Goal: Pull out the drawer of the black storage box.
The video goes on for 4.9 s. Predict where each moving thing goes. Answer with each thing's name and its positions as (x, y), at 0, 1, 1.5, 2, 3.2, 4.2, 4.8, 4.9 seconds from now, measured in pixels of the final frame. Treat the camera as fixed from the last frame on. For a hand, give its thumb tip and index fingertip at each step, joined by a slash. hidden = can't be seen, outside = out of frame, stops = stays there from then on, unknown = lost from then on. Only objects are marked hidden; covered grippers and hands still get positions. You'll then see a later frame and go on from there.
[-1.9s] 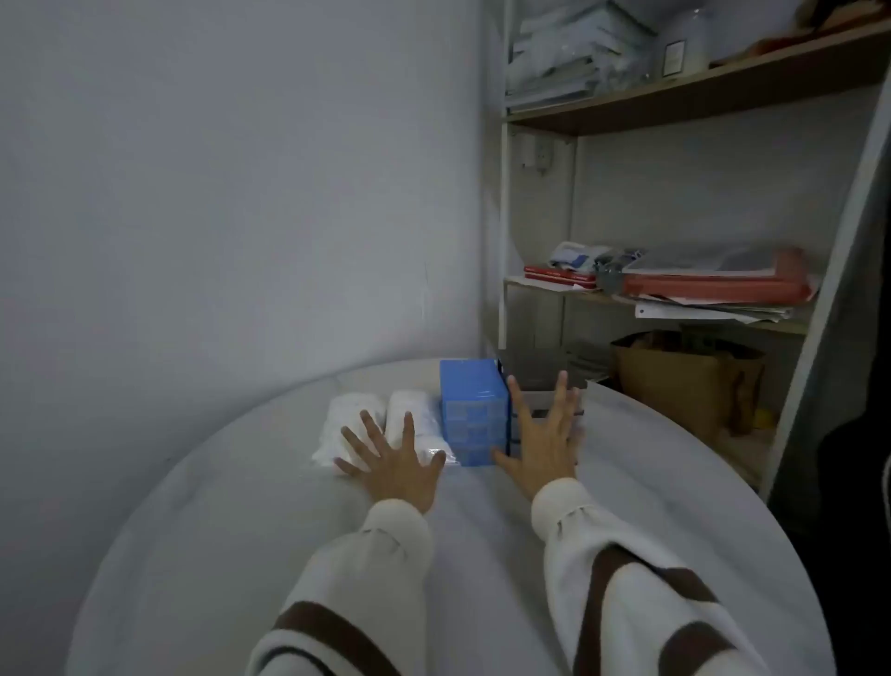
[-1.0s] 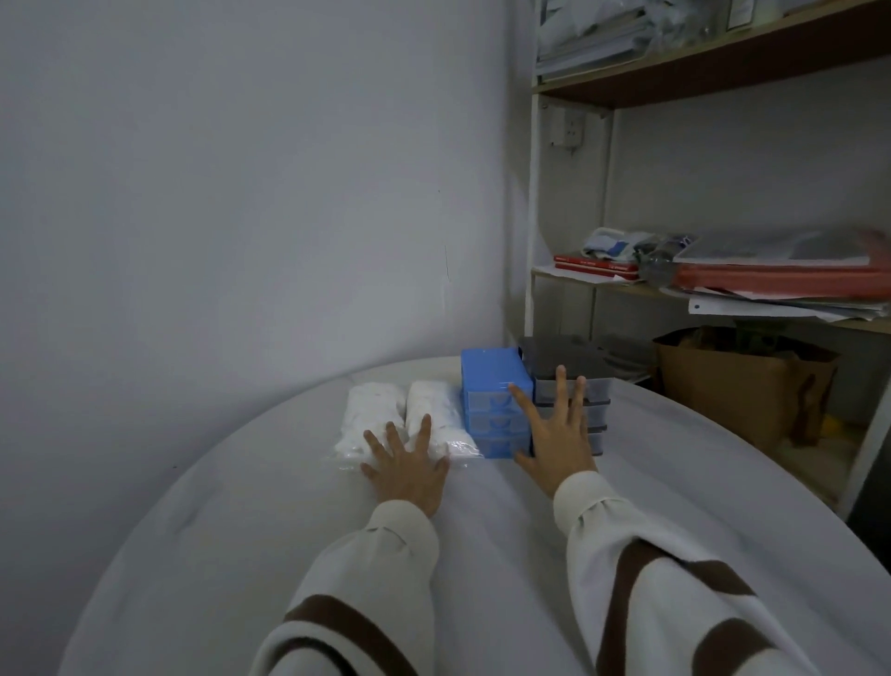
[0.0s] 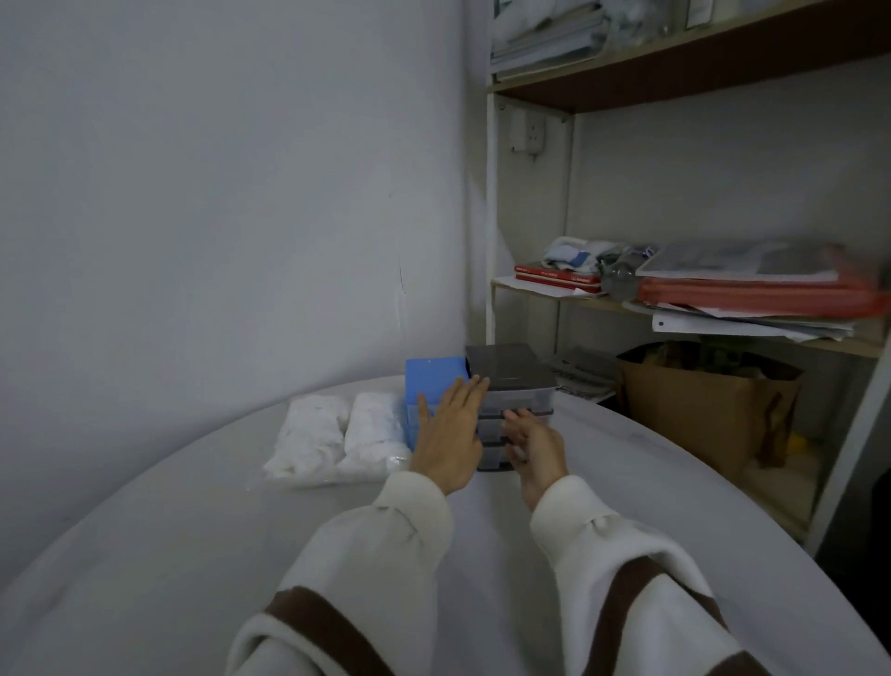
clear plastic drawer: (515, 400) (519, 418) (544, 438) (604, 491) stops
clear plastic drawer: (498, 428) (498, 428) (498, 428) (498, 428) (520, 429) (534, 481) (431, 514) (430, 521)
left hand: (462, 428)/(483, 370) (455, 412)/(491, 366) (459, 416)/(487, 369) (514, 471)/(512, 418) (472, 412)/(502, 361) (466, 438)/(478, 408) (400, 528)/(380, 494) (394, 529)/(377, 498)
right hand: (507, 419)/(510, 403) (538, 427)/(529, 436) (586, 468)/(579, 479) (631, 534)/(624, 536) (522, 429)/(518, 431) (556, 527)/(558, 532) (456, 581)/(450, 575) (477, 582)/(471, 583)

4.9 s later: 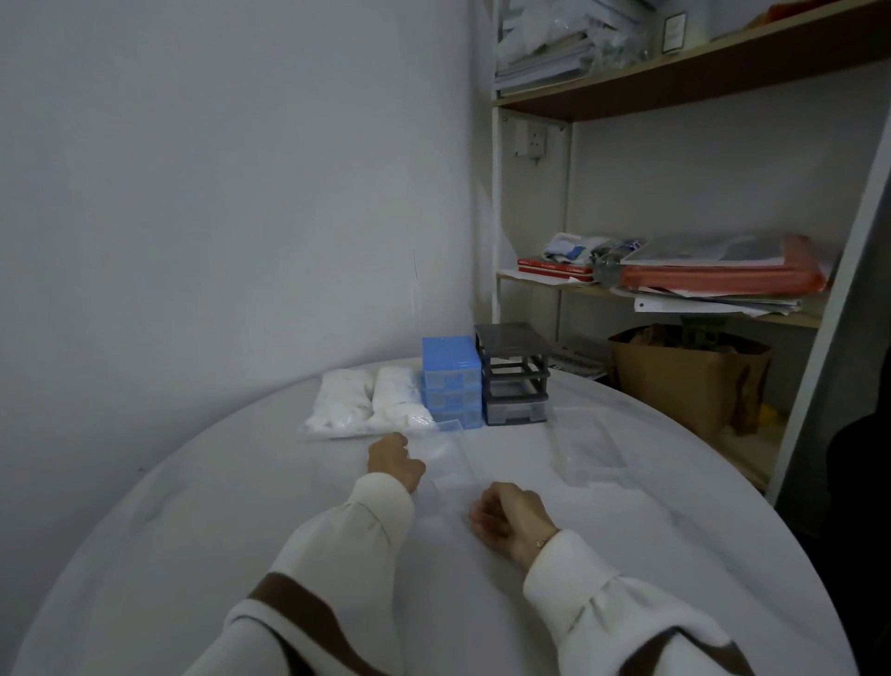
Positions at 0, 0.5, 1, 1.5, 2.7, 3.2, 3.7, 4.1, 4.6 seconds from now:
clear plastic drawer: (588, 446) (588, 446) (588, 446) (588, 446) (588, 446) (588, 446) (588, 446) (627, 468) (623, 476)
clear plastic drawer: (444, 461) (450, 465) hidden hidden (439, 443) (450, 459) (470, 454) (470, 449) (481, 458)
clear plastic drawer: (517, 410) (517, 410) (512, 396) (525, 424) (520, 448) (539, 469) stops
left hand: (415, 467)/(401, 446) (453, 362)/(459, 351) (489, 373)/(506, 333) (488, 377)/(504, 334) (464, 460)/(463, 432) (492, 493)/(505, 475) (507, 491)/(526, 495) (489, 478)/(512, 470) (380, 468)/(398, 454)
right hand: (482, 502)/(477, 501) (517, 430)/(514, 424) (516, 409)/(514, 402) (519, 431)/(507, 432) (554, 448)/(554, 432) (576, 474)/(578, 461) (594, 496)/(603, 495) (571, 483)/(578, 457) (442, 473)/(441, 462)

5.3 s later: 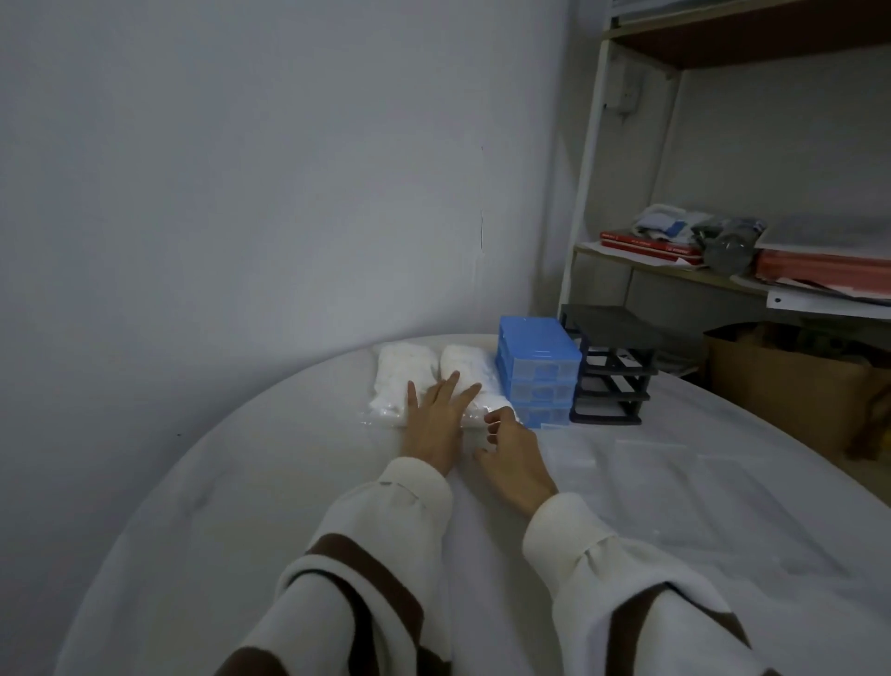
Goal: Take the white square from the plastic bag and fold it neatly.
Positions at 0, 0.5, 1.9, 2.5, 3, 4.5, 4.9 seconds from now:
plastic bag of white squares: (472, 385) (477, 371) (466, 486) (461, 493) (451, 502) (454, 501) (464, 531)
left hand: (451, 414)/(473, 370) (453, 368)/(455, 343) (480, 564)/(484, 554) (497, 559)/(493, 577) (485, 563)/(473, 590) (440, 542)/(431, 558) (545, 645)/(480, 483)
right hand: (475, 439)/(487, 411) (494, 422)/(492, 411) (491, 548)/(482, 569) (499, 546)/(493, 575) (494, 556)/(495, 594) (538, 526)/(521, 542) (558, 513)/(543, 530)

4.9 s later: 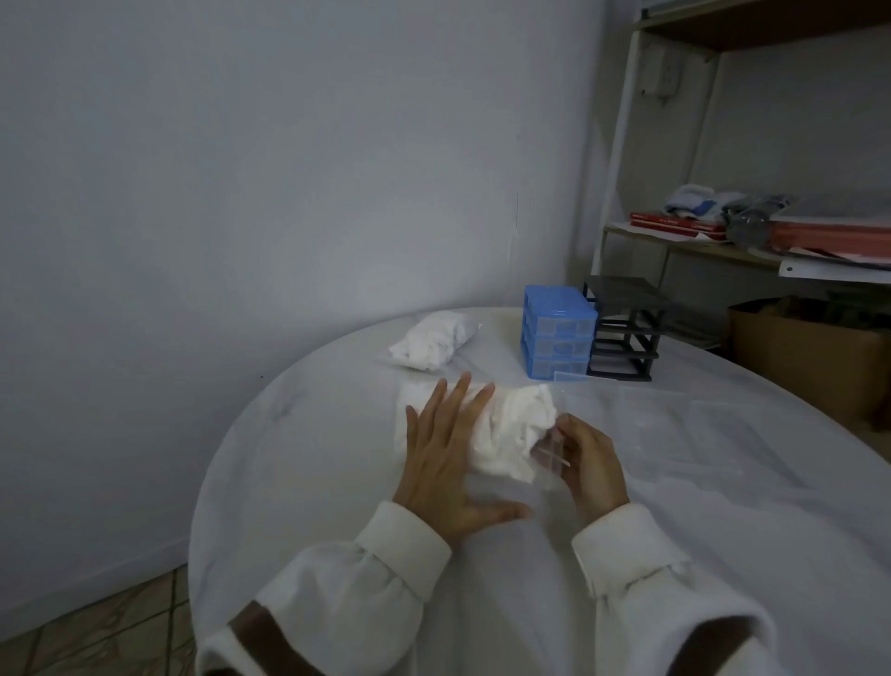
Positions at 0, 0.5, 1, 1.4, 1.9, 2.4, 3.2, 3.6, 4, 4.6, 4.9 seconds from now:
plastic bag of white squares: (477, 425) (456, 434) (461, 436) (462, 435) (456, 434) (454, 436) (446, 425) (447, 427) (433, 417) (431, 412) (433, 408)
bunch of white squares: hidden hidden (530, 427) (533, 434) (519, 452) (533, 459) (541, 464) (554, 470) (580, 472) (553, 490) (555, 490)
left hand: (530, 495)/(488, 382) (484, 460)/(478, 405) (496, 462)/(488, 409) (495, 461)/(489, 411) (493, 464)/(491, 417) (490, 463)/(491, 415) (484, 459)/(486, 413) (463, 448)/(476, 422) (455, 426)/(461, 397) (474, 447)/(493, 404) (494, 443)/(500, 429)
right hand: (553, 421)/(538, 429) (520, 438)/(541, 419) (510, 443)/(532, 410) (501, 445)/(522, 414) (488, 475)/(501, 434) (514, 467)/(513, 448) (513, 453)/(525, 446) (529, 456)/(540, 451) (566, 461)/(581, 456) (552, 492)/(553, 452) (548, 482)/(552, 461)

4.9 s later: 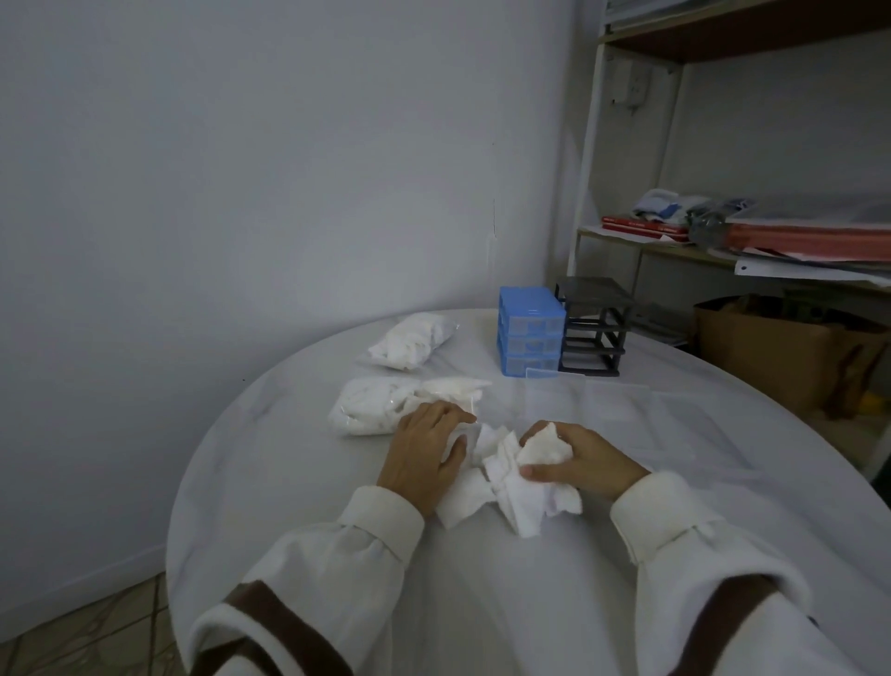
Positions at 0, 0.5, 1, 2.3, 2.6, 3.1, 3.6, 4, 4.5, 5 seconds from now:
bunch of white squares: (521, 478) (518, 490) (498, 468) (557, 546) stops
white cotton square: hidden (562, 442) (567, 432) (536, 424) (544, 426) (525, 444) (519, 445) (521, 448) (539, 432) (512, 459)
white cotton square: hidden hidden (490, 430) (471, 430) (486, 441) (485, 430) (487, 432) (490, 434) (492, 435) (486, 431)
left hand: (463, 435)/(471, 422) (497, 458)/(496, 452) (481, 427)/(485, 425) (457, 423)/(439, 424) (480, 435)/(471, 412) (495, 449)/(506, 432) (506, 458)/(511, 419) (514, 447)/(518, 431) (483, 427)/(495, 420) (491, 440)/(506, 436)
right hand: (514, 470)/(518, 450) (542, 443)/(549, 435) (537, 422)/(556, 431) (545, 428)/(543, 415) (546, 427)/(560, 374) (528, 441)/(540, 443) (525, 443)/(540, 447) (520, 449)/(536, 449) (530, 443)/(541, 428) (514, 458)/(518, 453)

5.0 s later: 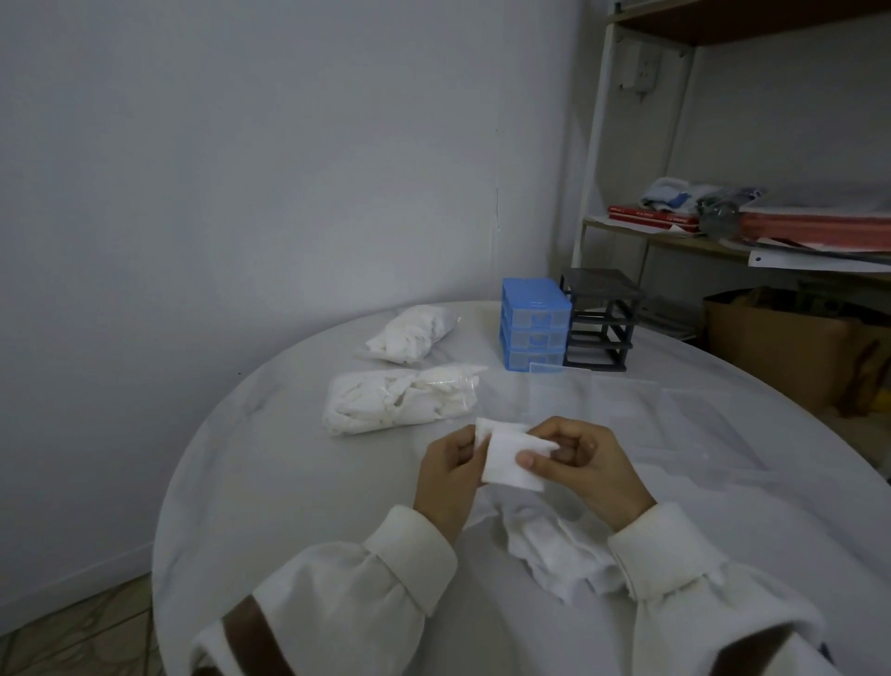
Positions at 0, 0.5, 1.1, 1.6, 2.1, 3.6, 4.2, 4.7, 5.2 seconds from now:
bunch of white squares: (561, 551) (561, 551) (561, 551) (560, 550) (550, 490) (547, 501) stops
white cotton square: (517, 459) (526, 453) (512, 443) (470, 424) (474, 428) (463, 425) (482, 437) (479, 436) (490, 450)
white cotton square: (489, 429) (521, 451) (512, 443) (470, 424) (474, 428) (463, 425) (482, 437) (479, 436) (490, 454)
white cotton square: hidden hidden hidden hidden hidden (514, 444) (524, 439) (513, 427) (488, 421)
white cotton square: hidden hidden hidden hidden hidden hidden (531, 459) (530, 461) (522, 498)
left hand: (494, 438)/(510, 435) (495, 435)/(521, 438) (499, 432)/(512, 429) (458, 409)/(469, 415) (459, 412)/(461, 433) (453, 411)/(461, 420) (483, 428)/(494, 418) (485, 419)/(500, 412) (466, 417)/(483, 417)
right hand: (519, 458)/(522, 452) (521, 458)/(531, 441) (530, 452)/(542, 433) (567, 591)/(502, 515) (520, 491)/(518, 450) (538, 432)/(549, 424) (531, 442)/(538, 428) (528, 451)/(526, 408) (522, 480)/(510, 409)

